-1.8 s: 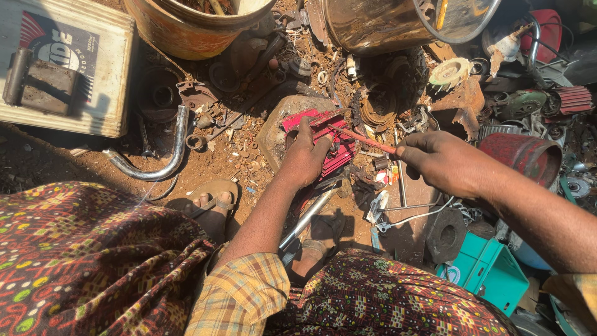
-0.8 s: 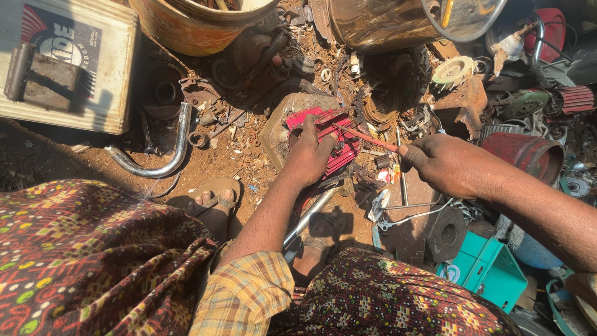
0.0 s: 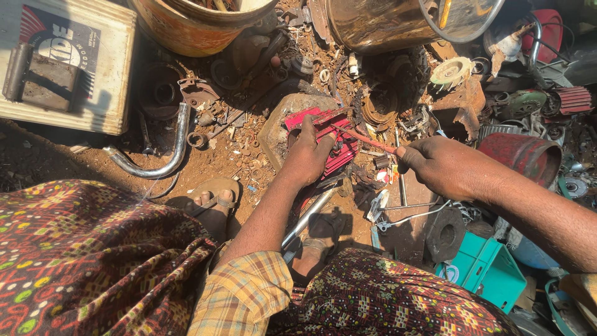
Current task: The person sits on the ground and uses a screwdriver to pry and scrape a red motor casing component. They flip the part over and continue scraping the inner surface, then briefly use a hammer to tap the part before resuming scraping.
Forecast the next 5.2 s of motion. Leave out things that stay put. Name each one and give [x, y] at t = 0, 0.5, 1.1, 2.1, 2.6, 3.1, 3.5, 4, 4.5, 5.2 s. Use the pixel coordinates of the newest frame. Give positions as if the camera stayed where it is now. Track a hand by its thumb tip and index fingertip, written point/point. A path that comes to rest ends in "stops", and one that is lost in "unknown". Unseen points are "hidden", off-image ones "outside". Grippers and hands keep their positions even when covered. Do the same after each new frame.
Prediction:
red screwdriver: [376, 144] [378, 142] [378, 143] [378, 140] [377, 142] [373, 135] [373, 135] [379, 135] [380, 140] [373, 130]
right hand: [396, 151]/[407, 172] [398, 148]/[408, 168] [397, 149]/[407, 171] [398, 145]/[410, 165] [394, 146]/[409, 166] [393, 143]/[418, 148] [397, 141]/[417, 153] [400, 140]/[416, 160] [401, 147]/[415, 161] [397, 136]/[419, 144]

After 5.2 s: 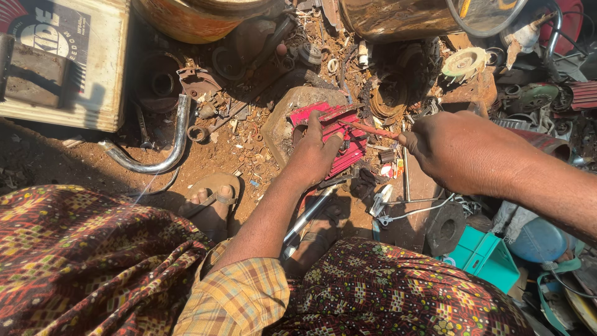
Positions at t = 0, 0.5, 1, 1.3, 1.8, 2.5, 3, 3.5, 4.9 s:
right hand: [406, 141]/[429, 148] [404, 149]/[420, 155] [402, 148]/[413, 148] [407, 147]/[422, 147] [411, 152]/[421, 149] [403, 144]/[421, 150] [410, 152]/[425, 149] [421, 158]/[432, 143] [398, 152]/[412, 159]

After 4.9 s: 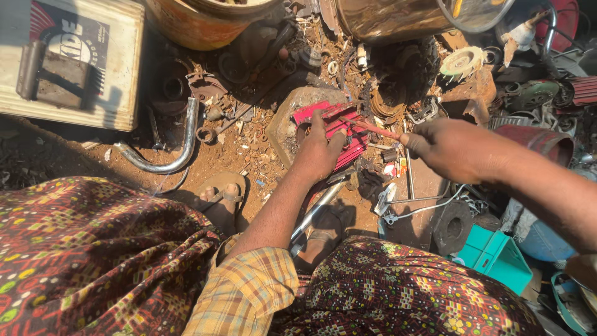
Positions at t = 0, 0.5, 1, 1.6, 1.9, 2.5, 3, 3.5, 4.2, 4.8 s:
red finned motor casing: [333, 136] [342, 141] [338, 160] [334, 167] [329, 146] [336, 131] [344, 147] [345, 146] [346, 147] [349, 131]
red screwdriver: [381, 132] [455, 196] [460, 206] [450, 213] [454, 220] [449, 222] [445, 228] [434, 227] [428, 229] [428, 235]
left hand: [342, 135]/[317, 108] [346, 175]/[344, 147] [342, 198]/[343, 173] [339, 201]/[337, 179] [338, 181]/[326, 153] [336, 167]/[361, 155] [341, 189]/[359, 185] [344, 187]/[364, 182] [337, 188]/[366, 182] [348, 168]/[383, 153]
right hand: [403, 138]/[418, 146] [466, 231]/[456, 238] [473, 246]/[466, 251] [466, 251]/[461, 250] [465, 252]/[463, 248] [463, 256]/[462, 253] [457, 260]/[459, 261] [451, 258]/[457, 258] [440, 254]/[444, 250] [439, 260]/[447, 255]

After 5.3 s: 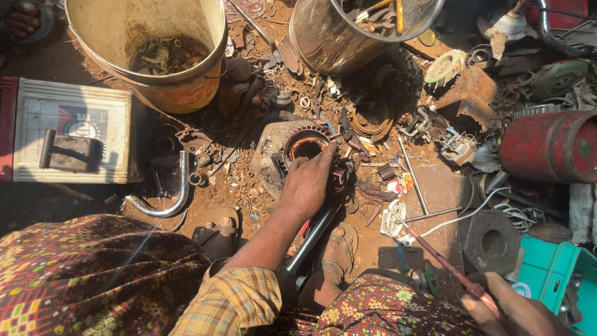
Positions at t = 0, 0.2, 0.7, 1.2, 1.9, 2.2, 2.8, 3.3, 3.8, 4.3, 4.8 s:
red finned motor casing: [311, 157] [315, 158] [299, 164] [297, 157] [295, 164] [296, 163] [303, 166] [303, 166] [300, 165] [296, 164] [293, 167]
red screwdriver: [438, 257] [452, 274] [489, 310] [474, 300] [398, 197] stops
steel-handled hammer: [314, 235] [314, 235] [314, 235] [314, 235] [314, 235] [312, 230] [417, 220] [361, 232] [383, 216] [373, 213] [383, 214]
left hand: [316, 172]/[332, 137] [329, 187]/[339, 145] [271, 145]/[275, 104] [313, 180]/[280, 124] [292, 137]/[277, 123] [296, 138]/[281, 122] [301, 128]/[282, 127] [304, 127]/[279, 118] [299, 129]/[278, 120] [295, 126]/[274, 118] [294, 128]/[273, 126]
right hand: [467, 300]/[473, 290] [475, 312]/[476, 287] outside/[502, 314] [477, 326]/[482, 312] [343, 201]/[366, 189] [290, 233]/[315, 226] [377, 221]/[373, 212] [329, 228]/[334, 223] [340, 209]/[344, 212] [335, 210]/[339, 211] [343, 216]/[346, 218]

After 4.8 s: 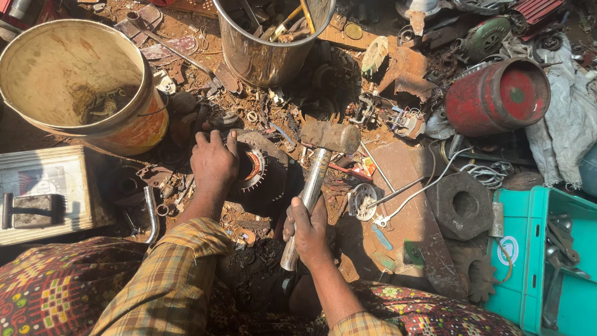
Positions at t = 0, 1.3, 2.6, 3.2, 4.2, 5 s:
red finned motor casing: [245, 171] [248, 172] [260, 161] [252, 163] stops
red screwdriver: [349, 172] [349, 172] [349, 172] [340, 166] [343, 169] [336, 179]
steel-handled hammer: [312, 188] [290, 237] stops
left hand: [234, 134]/[218, 138] [236, 137]/[221, 133] [203, 146]/[220, 146] [239, 162]/[230, 157] [234, 170]/[228, 163] [232, 167]/[236, 168]
right hand: [292, 202]/[299, 204] [270, 173]/[270, 166] [297, 168]/[299, 162] [345, 181]/[358, 172] [359, 185]/[368, 174] [351, 198]/[352, 190]

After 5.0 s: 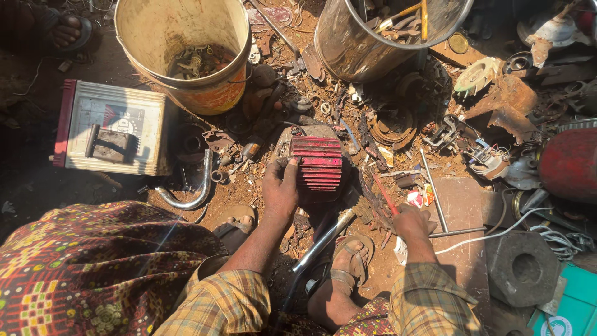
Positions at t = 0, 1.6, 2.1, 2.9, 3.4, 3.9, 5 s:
red finned motor casing: [316, 164] [313, 182] [310, 177] [314, 169] [313, 172] [316, 169] [317, 168]
red screwdriver: [386, 196] [387, 194] [382, 191] [359, 205] [359, 189] [359, 181] [354, 174]
left hand: [294, 161]/[295, 162] [290, 161]/[288, 155] [291, 165]/[286, 153] [293, 163]/[292, 161] [292, 164]/[294, 167] stops
right hand: [397, 220]/[399, 211] [398, 172]/[411, 167] [392, 146]/[403, 130] [379, 221]/[385, 206] [375, 202]/[377, 185] [377, 192]/[379, 179] [379, 177]/[384, 170]

